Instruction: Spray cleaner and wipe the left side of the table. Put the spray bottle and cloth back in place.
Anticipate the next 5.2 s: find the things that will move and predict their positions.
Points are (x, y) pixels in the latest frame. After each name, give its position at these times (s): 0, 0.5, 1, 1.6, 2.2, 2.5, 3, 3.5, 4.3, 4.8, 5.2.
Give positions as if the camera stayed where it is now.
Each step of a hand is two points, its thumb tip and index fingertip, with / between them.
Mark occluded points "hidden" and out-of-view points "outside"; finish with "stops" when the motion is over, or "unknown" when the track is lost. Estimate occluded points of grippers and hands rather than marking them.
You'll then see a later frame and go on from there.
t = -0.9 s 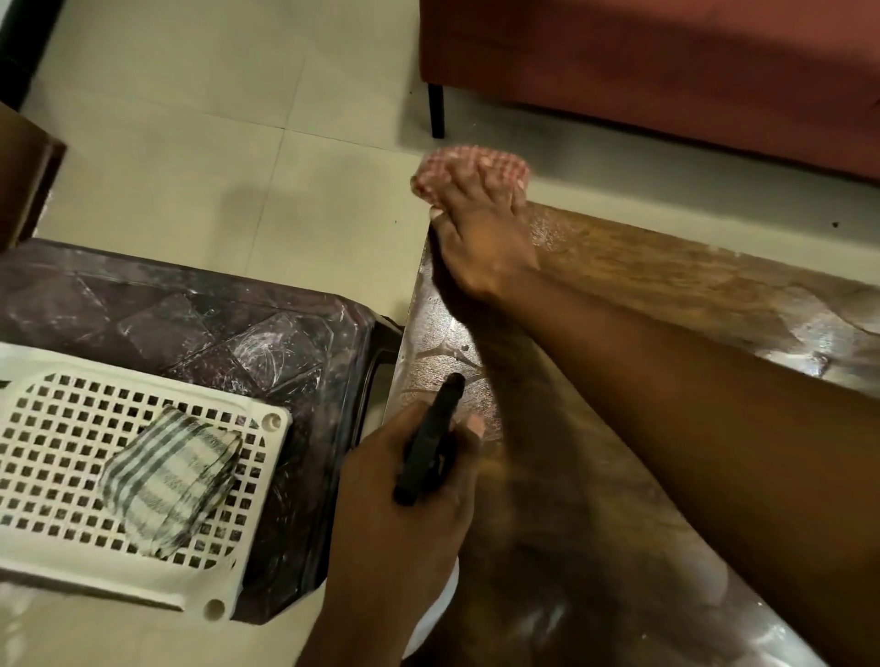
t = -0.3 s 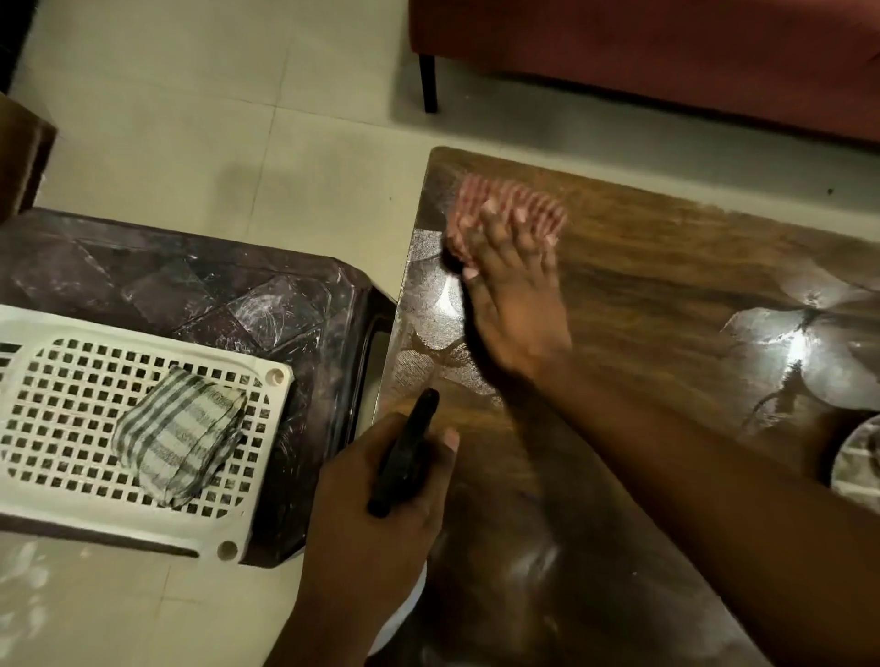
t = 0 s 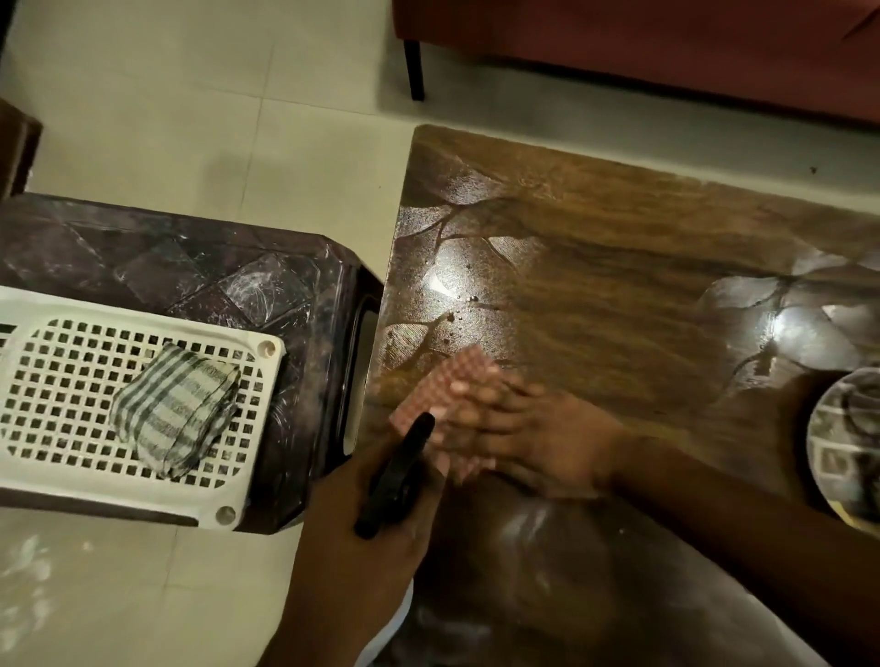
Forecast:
red checkered cloth: (447, 403) (387, 448) (515, 485) (560, 609) (503, 646) (368, 573) (358, 566) (517, 213) outside outside outside
white spray bottle with black nozzle: (389, 523) (383, 608) outside outside outside outside outside outside outside outside hidden
left hand: (446, 461)/(439, 465) (453, 539)/(449, 529) outside outside outside outside outside (413, 660)/(396, 657) outside outside unknown
right hand: (491, 444)/(451, 414) (403, 531)/(380, 485) (456, 570)/(465, 505) (479, 656)/(504, 584) outside/(438, 625) (382, 644)/(352, 591) (402, 649)/(356, 612) (488, 262)/(486, 215) outside/(582, 646) outside outside

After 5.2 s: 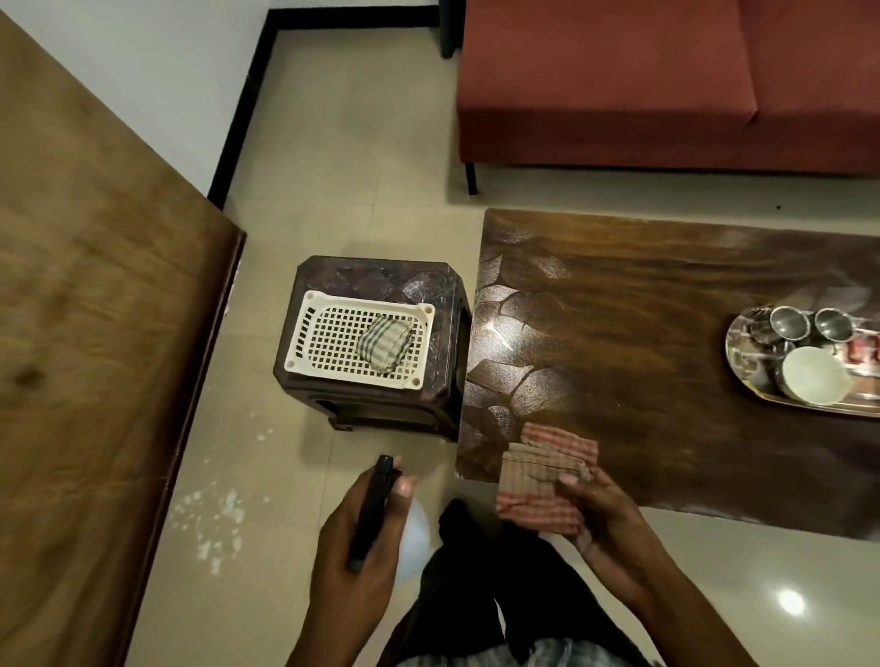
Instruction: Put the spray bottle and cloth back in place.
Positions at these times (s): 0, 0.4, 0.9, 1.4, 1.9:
red checkered cloth: (546, 479) (480, 427) (367, 323) (384, 340) (387, 344)
white spray bottle with black nozzle: (389, 529) (293, 479) (271, 307) (300, 314) (302, 322)
left hand: (397, 481)/(403, 463) (280, 402)/(305, 423) (276, 285)/(273, 277) (306, 307)/(302, 293) (294, 352)/(276, 294)
right hand: (558, 487)/(545, 456) (483, 425)/(478, 395) (371, 328)/(374, 316) (384, 344)/(390, 335) (400, 350)/(415, 335)

